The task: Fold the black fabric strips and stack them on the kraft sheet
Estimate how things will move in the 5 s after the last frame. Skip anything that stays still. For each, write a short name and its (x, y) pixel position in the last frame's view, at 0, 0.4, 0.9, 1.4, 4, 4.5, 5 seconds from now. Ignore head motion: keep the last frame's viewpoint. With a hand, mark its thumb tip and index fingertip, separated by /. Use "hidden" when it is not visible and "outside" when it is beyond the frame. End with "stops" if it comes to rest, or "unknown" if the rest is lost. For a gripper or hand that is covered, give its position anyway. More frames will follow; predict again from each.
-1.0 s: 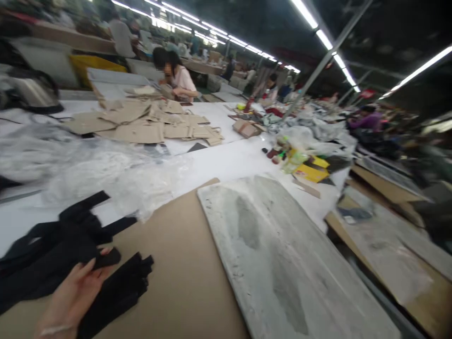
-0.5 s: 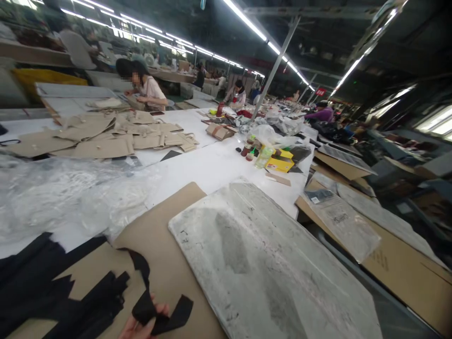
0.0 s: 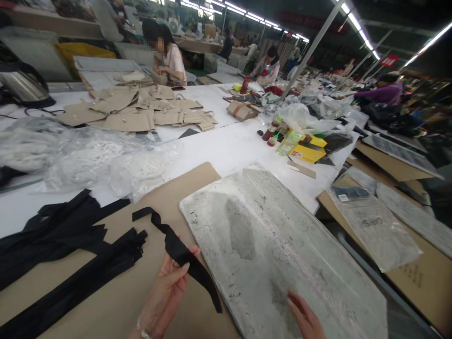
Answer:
black fabric strip: (177, 249) (181, 243) (186, 247) (166, 249) outside outside outside
left hand: (189, 262)/(175, 238) (200, 258)/(186, 239) (177, 241)/(174, 227) (158, 243)/(151, 227) unknown

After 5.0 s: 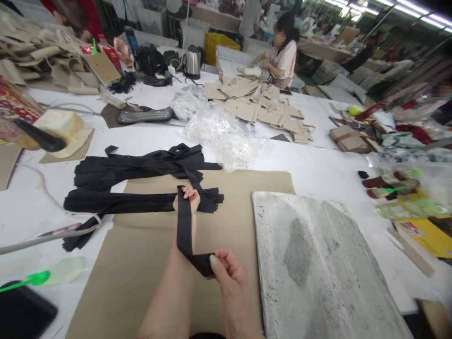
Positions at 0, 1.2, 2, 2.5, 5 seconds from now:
black fabric strip: (184, 231) (177, 241) (180, 243) (194, 253) (261, 209)
left hand: (182, 185)/(189, 184) (178, 243)/(182, 235) (181, 242)/(181, 234) (174, 239)/(179, 229) unknown
right hand: (213, 258)/(210, 261) (248, 259)/(248, 248) (240, 261)/(238, 259) (262, 281)/(261, 279) (365, 214)/(365, 215)

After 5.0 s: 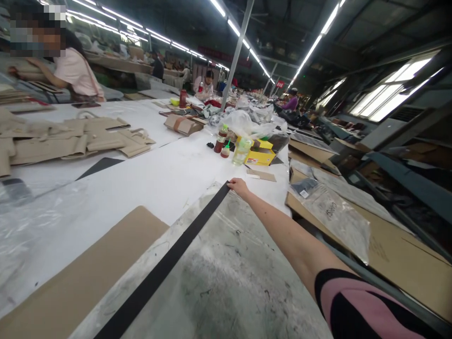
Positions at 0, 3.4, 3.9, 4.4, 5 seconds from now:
black fabric strip: (168, 262) (184, 224) (175, 231) stops

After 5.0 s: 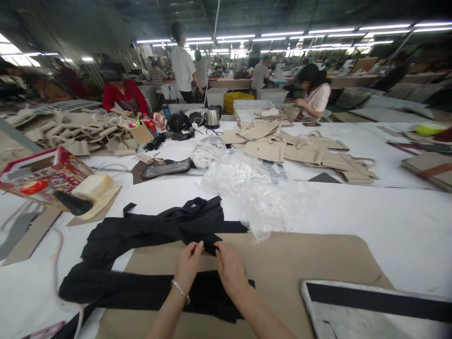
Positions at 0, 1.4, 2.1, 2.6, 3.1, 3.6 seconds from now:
bundle of black fabric strips: (166, 234) (158, 232) (205, 301) outside outside outside
left hand: (203, 242)/(201, 249) (181, 234)/(192, 221) (164, 273)/(177, 261) unknown
right hand: (221, 251)/(214, 247) (216, 235)/(215, 237) unknown

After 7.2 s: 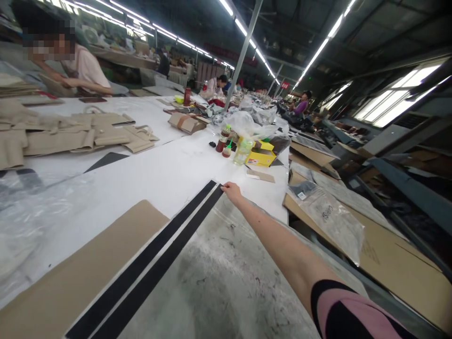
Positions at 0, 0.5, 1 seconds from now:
black fabric strip: (172, 252) (161, 246) (158, 246)

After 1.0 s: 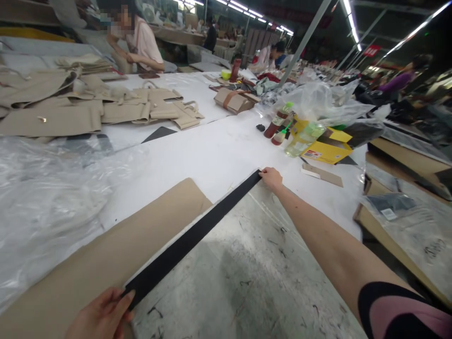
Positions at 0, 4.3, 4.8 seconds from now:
right hand: (262, 173)/(266, 173) (265, 173)/(268, 171) (277, 170)/(281, 168)

